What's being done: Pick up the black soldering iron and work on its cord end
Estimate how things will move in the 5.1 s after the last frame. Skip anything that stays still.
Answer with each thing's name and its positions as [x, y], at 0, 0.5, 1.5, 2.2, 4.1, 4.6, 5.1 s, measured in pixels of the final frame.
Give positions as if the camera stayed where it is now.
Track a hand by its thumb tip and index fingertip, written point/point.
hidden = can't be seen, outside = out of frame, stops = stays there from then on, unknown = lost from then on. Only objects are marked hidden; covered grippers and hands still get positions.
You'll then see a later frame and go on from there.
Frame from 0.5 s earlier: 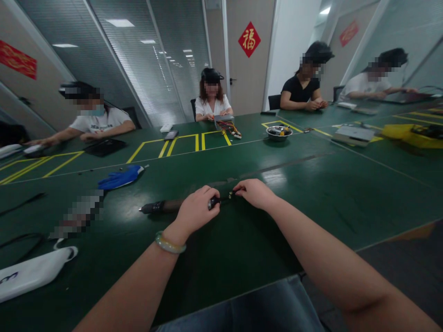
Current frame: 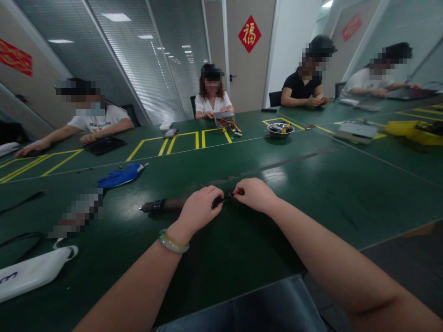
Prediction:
black corded soldering iron: [183, 203] [183, 203] [182, 205] [182, 204] [383, 169] [373, 164] [370, 162]
left hand: [221, 204]/[224, 199] [222, 204]/[223, 200] [221, 204]/[223, 200] [222, 203]/[223, 200] [231, 221]/[232, 221] stops
right hand: [237, 195]/[236, 196] [234, 199]/[235, 200] [231, 199]/[231, 200] [229, 198]/[227, 194] [431, 200]/[434, 196] [384, 175]/[424, 173] [381, 169]/[410, 167]

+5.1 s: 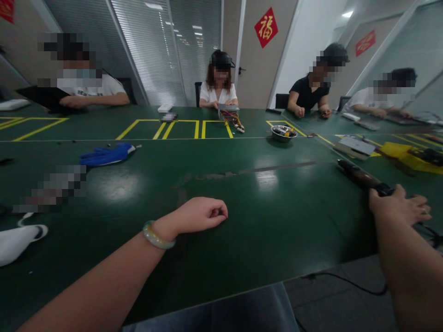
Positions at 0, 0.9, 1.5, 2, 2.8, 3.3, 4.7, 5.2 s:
black corded soldering iron: [364, 178] [356, 198] [187, 180] [174, 184] [175, 196] stops
left hand: [224, 219]/[225, 219] [219, 223]/[221, 220] [202, 187]/[207, 171] [208, 190]/[209, 173] [217, 204]/[218, 194] [218, 200]/[222, 197] stops
right hand: [373, 187]/[399, 188] [370, 211]/[390, 208] [215, 187]/[214, 170] [237, 206]/[237, 197] [245, 205]/[247, 201] [247, 201]/[251, 201] [232, 193]/[232, 192] [228, 196]/[227, 195]

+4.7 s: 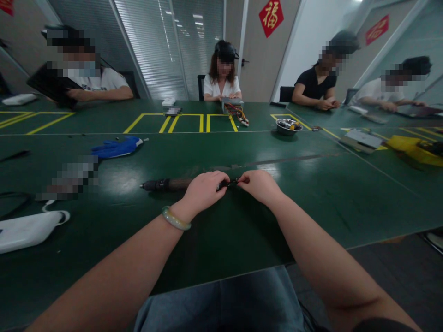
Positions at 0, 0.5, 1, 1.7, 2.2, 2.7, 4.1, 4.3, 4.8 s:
black corded soldering iron: [185, 185] [185, 185] [185, 184] [186, 185] [289, 168] [345, 169] [335, 162] [332, 160] [290, 158]
left hand: [226, 188]/[229, 182] [225, 188]/[229, 184] [226, 189]/[229, 183] [229, 189]/[236, 186] [229, 202]/[236, 202] [228, 201]/[235, 202] [230, 203]/[235, 203] [230, 202]/[236, 202] [233, 200]/[240, 198]
right hand: [240, 184]/[239, 183] [236, 187]/[235, 186] [234, 184]/[233, 182] [233, 181]/[231, 180] [329, 180]/[328, 179] [377, 186]/[380, 191] [339, 167]/[362, 170] [340, 164]/[354, 167] [297, 161]/[301, 156]

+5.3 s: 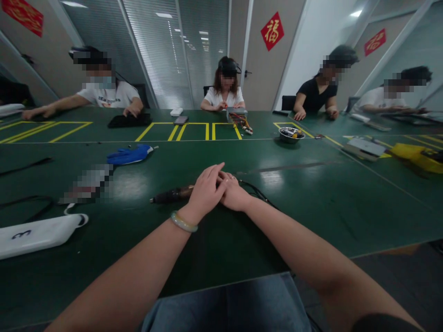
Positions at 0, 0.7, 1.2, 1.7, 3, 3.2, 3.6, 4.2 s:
black corded soldering iron: [190, 192] [191, 195] [194, 202] stops
left hand: [227, 180]/[228, 165] [231, 185]/[231, 181] [238, 197]/[236, 190] [236, 200]/[240, 191] [236, 201]/[241, 194] [236, 201]/[240, 193] [237, 201]/[241, 195] [238, 201]/[244, 191]
right hand: [217, 193]/[211, 175] [252, 191]/[255, 192] [253, 198]/[252, 198] [248, 202]/[249, 202] [243, 197]/[243, 197] [242, 195]/[243, 196] [243, 194]/[241, 189] [242, 192]/[239, 190]

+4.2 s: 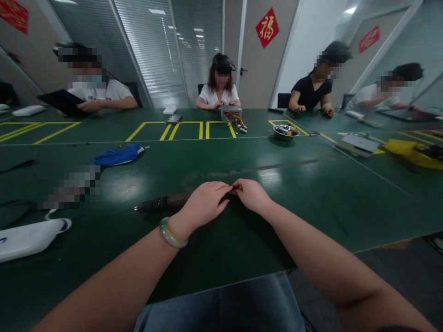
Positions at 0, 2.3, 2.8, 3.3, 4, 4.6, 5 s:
black corded soldering iron: [182, 199] [352, 168] [347, 173] [343, 177] [180, 187] [182, 189] [184, 193]
left hand: [228, 200]/[234, 190] [232, 221]/[240, 212] [236, 219]/[240, 211] [237, 212]/[240, 212] [209, 180]/[213, 165] [217, 184]/[220, 177] [225, 200]/[224, 190]
right hand: [234, 191]/[231, 190] [354, 181]/[376, 170] unknown

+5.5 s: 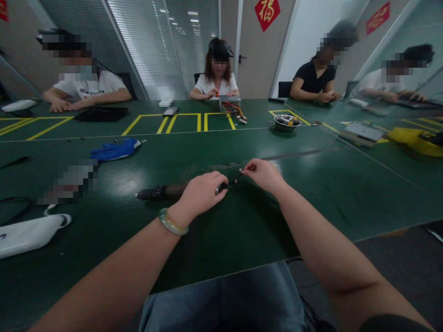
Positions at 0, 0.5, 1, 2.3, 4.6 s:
black corded soldering iron: [182, 191] [182, 191] [183, 191] [348, 165] hidden
left hand: [227, 190]/[228, 185] [227, 190]/[228, 185] [227, 190]/[229, 185] [237, 209]/[246, 209] [233, 199]/[243, 192]
right hand: [243, 172]/[246, 172] [236, 186]/[237, 186] [234, 184]/[232, 179] [389, 193]/[392, 191] unknown

